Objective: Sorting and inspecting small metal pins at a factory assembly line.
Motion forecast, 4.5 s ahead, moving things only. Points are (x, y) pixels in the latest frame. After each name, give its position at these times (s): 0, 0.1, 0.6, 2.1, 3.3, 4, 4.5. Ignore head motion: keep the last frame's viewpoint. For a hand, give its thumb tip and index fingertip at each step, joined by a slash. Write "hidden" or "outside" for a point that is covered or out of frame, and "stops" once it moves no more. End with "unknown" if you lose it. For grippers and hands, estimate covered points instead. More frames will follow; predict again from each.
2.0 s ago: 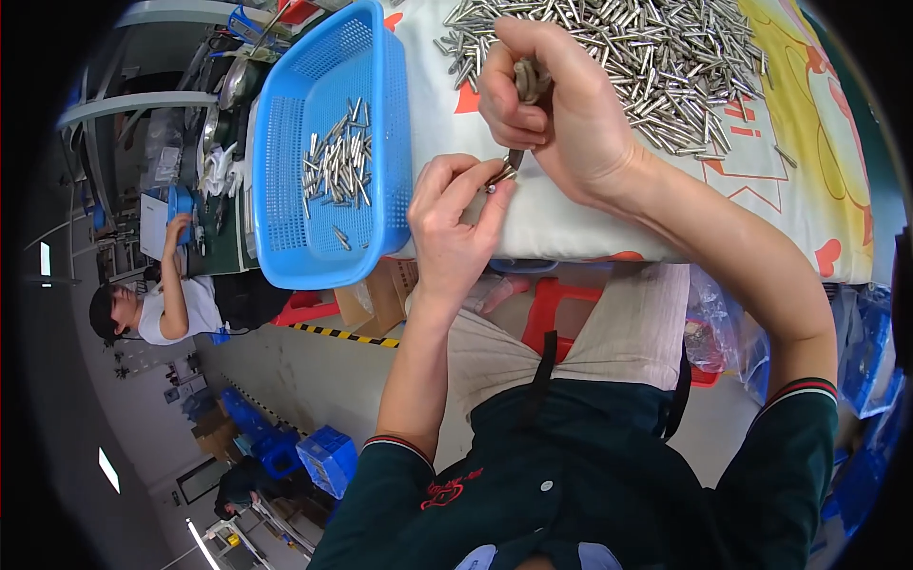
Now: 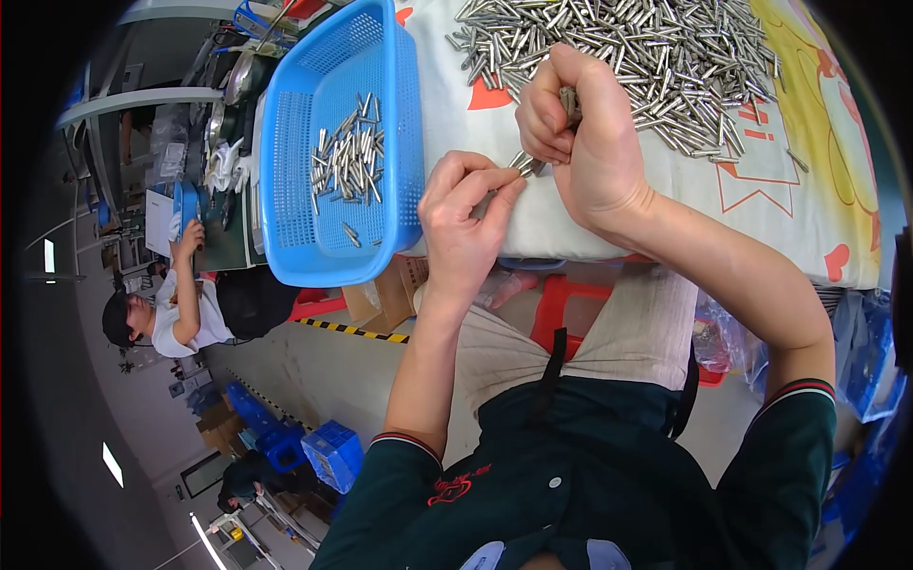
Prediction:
small knife with wrapped handle: (565, 117) (559, 121) (532, 132) (571, 99) (583, 94) (570, 93) (572, 89)
right hand: (550, 57)/(562, 119) (544, 64)/(555, 125) (519, 90)/(534, 150) (563, 42)/(571, 108) (556, 45)/(565, 105) (548, 30)/(563, 96) (547, 41)/(561, 100)

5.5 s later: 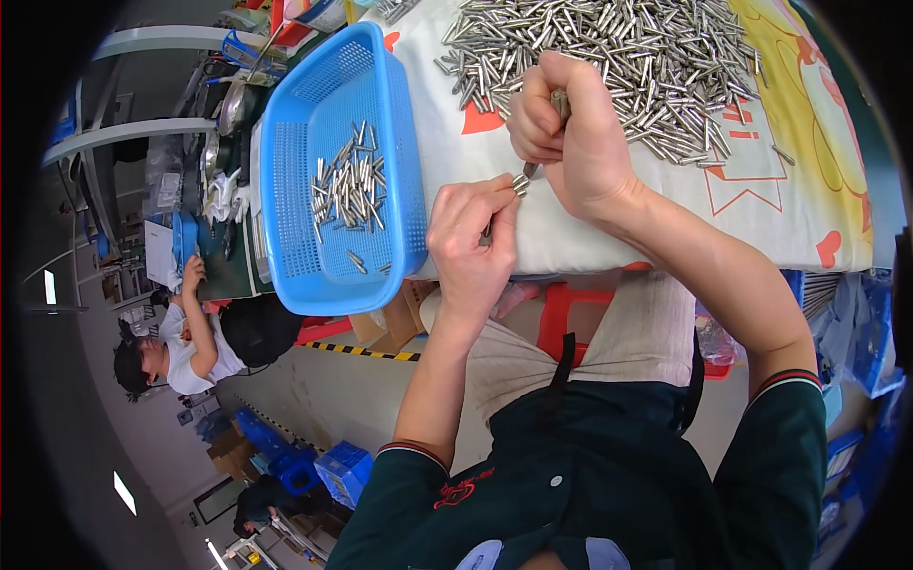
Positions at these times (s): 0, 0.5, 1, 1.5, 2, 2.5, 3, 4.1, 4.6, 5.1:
small knife with wrapped handle: (558, 115) (552, 109) (547, 112) (602, 98) (748, 68) (795, 68) stops
small bunch of metal pins: (518, 185) (518, 184) (523, 179) (529, 174) (506, 187) (504, 190) (509, 180) (513, 161) (515, 151) (515, 169)
right hand: (535, 64)/(552, 124) (538, 52)/(552, 116) (534, 53)/(550, 118) (557, 37)/(573, 109) (758, 36)/(764, 42) (532, 176)/(529, 161) (542, 179)/(540, 178) (522, 141)/(533, 145) (520, 152)/(525, 145) (501, 126)/(515, 132)

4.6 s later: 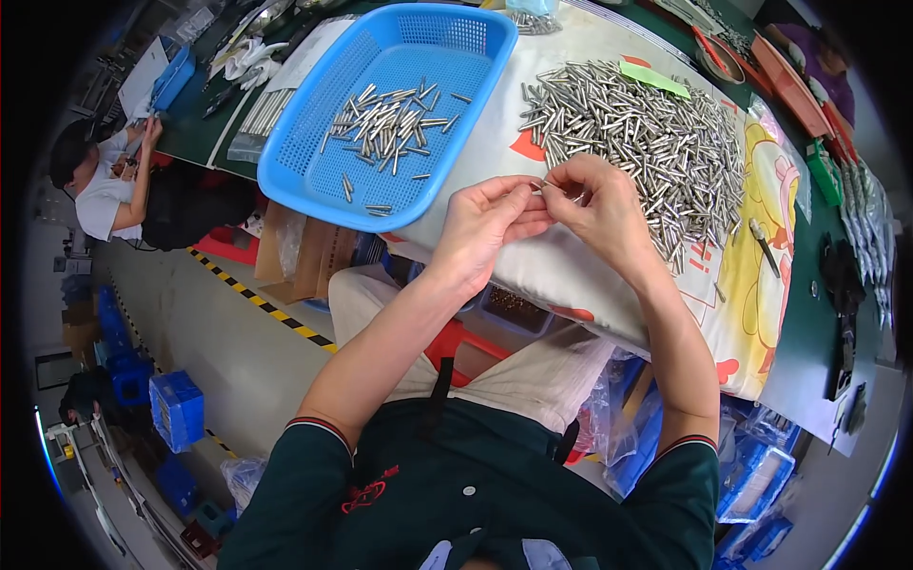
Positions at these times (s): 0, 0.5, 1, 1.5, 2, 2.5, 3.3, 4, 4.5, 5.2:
left hand: (522, 185)/(537, 187) (518, 181)/(540, 189) (422, 94)/(427, 100) (524, 194)/(546, 179) (520, 200)/(542, 179) (521, 195)/(540, 184) (526, 192)/(528, 191) (550, 178)/(553, 175) (548, 187)/(552, 176) (544, 182)/(553, 183)
right hand: (547, 193)/(550, 190) (551, 167)/(549, 177) (597, 139)/(594, 138) (578, 186)/(584, 185) (602, 183)/(595, 175) (601, 189)/(597, 179) (569, 203)/(566, 198) (564, 178)/(556, 171) (562, 178)/(557, 172) (555, 176)/(561, 179)

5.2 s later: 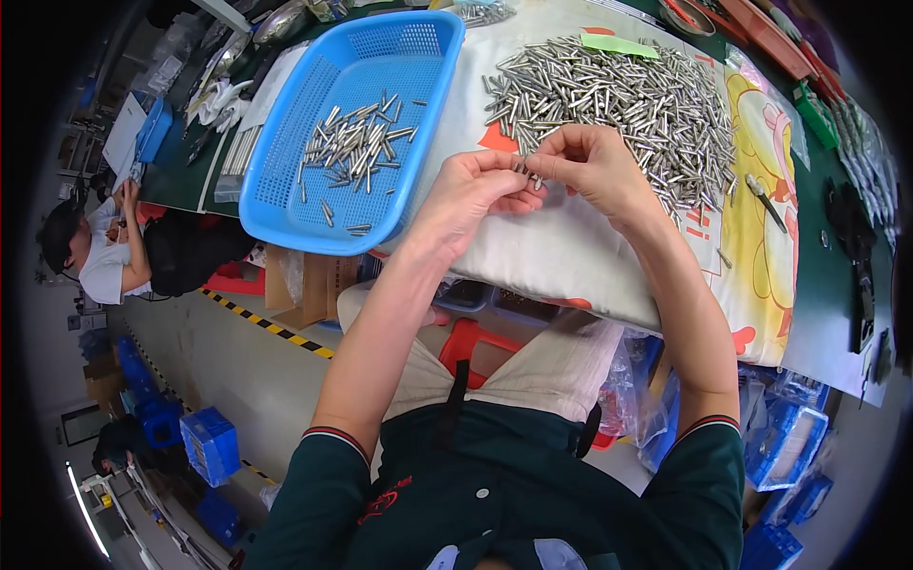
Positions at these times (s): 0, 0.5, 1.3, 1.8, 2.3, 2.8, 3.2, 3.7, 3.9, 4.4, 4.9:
small bunch of metal pins: (529, 175) (527, 177) (522, 168) (521, 168) (521, 168) (527, 180) (516, 187) (535, 196) (529, 189) (530, 157) (507, 160)
left hand: (518, 172)/(529, 172) (520, 178)/(538, 180) (524, 177)/(537, 176) (522, 178)/(532, 170) (524, 176)/(531, 159) (521, 180)/(536, 163) (528, 196)/(522, 146) (531, 203)/(538, 151) (531, 201)/(548, 167) (532, 166)/(545, 152) (505, 167)/(517, 164)
right hand: (527, 164)/(535, 167) (523, 165)/(534, 167) (532, 170)/(522, 159) (533, 171)/(526, 164) (529, 172)/(524, 162) (526, 168)/(531, 169) (522, 184)/(524, 192) (532, 172)/(528, 181) (524, 173)/(522, 180) (521, 166)/(520, 173) (522, 166)/(517, 160)

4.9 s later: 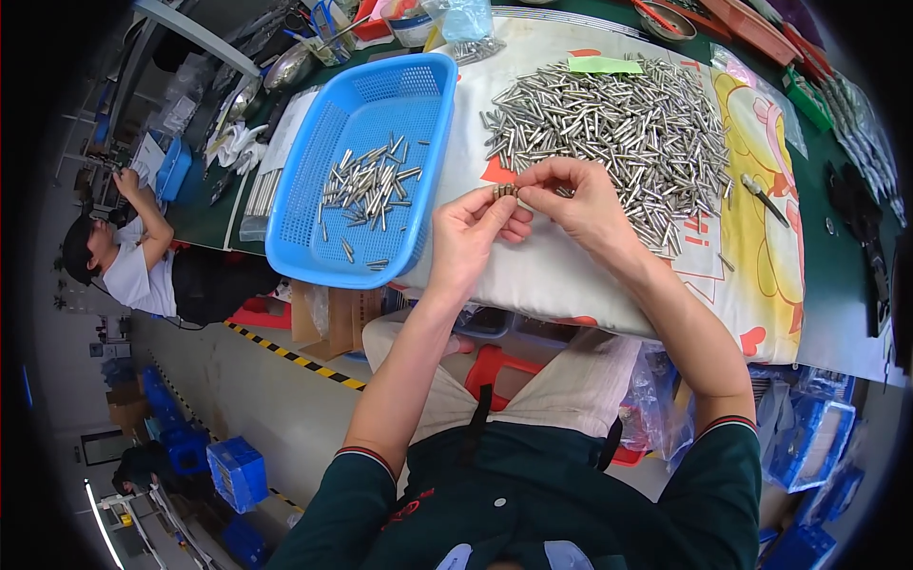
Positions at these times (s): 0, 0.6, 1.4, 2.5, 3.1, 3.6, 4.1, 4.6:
small bunch of metal pins: (506, 191) (506, 192) (511, 199) (519, 207) (492, 216) (330, 178) hidden hidden
left hand: (506, 198)/(517, 193) (506, 199)/(519, 203) (512, 207)/(519, 201) (515, 215)/(518, 204) (488, 216)/(512, 224) (326, 188)/(326, 180) (501, 198)/(512, 168) (496, 237)/(499, 212)
right hand: (520, 195)/(516, 191) (520, 198)/(516, 194) (525, 193)/(522, 198) (527, 206)/(527, 214) (549, 157)/(547, 167) (548, 161)/(545, 160) (547, 178)/(540, 166) (546, 182)/(553, 175)

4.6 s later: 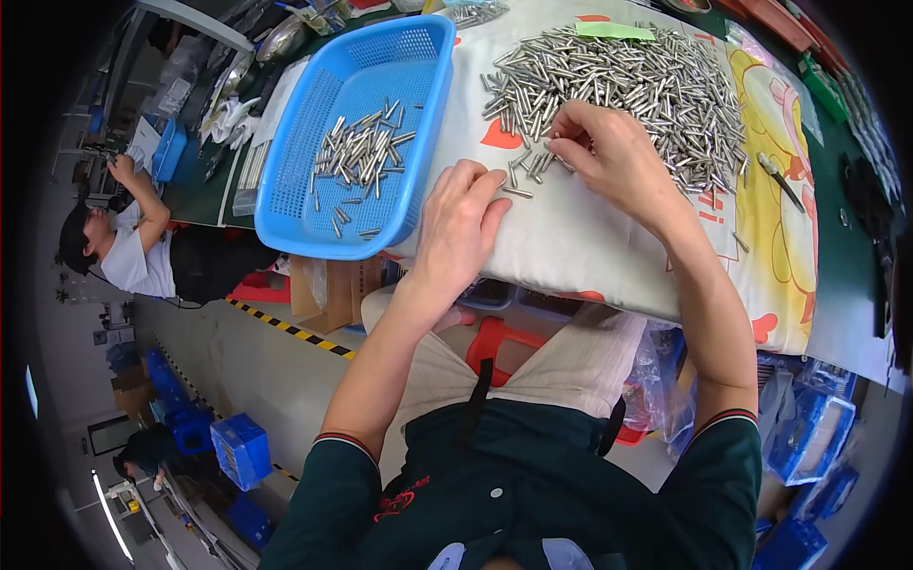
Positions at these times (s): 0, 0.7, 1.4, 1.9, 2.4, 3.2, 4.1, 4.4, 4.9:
small bunch of metal pins: hidden hidden hidden hidden hidden (540, 162) (545, 123) stops
left hand: (497, 204)/(500, 178) (488, 195)/(495, 179) (477, 213)/(487, 196) (500, 182)/(494, 178) (521, 176)/(506, 167) (510, 161)/(514, 152) (534, 131)/(534, 126) stops
right hand: (552, 146)/(559, 139) (523, 195)/(529, 186) (550, 192)/(557, 187) (549, 193)/(553, 187) (563, 187)/(563, 184) (563, 172)/(565, 166) (552, 131)/(544, 116) (551, 134)/(544, 119) (547, 135)/(545, 124)

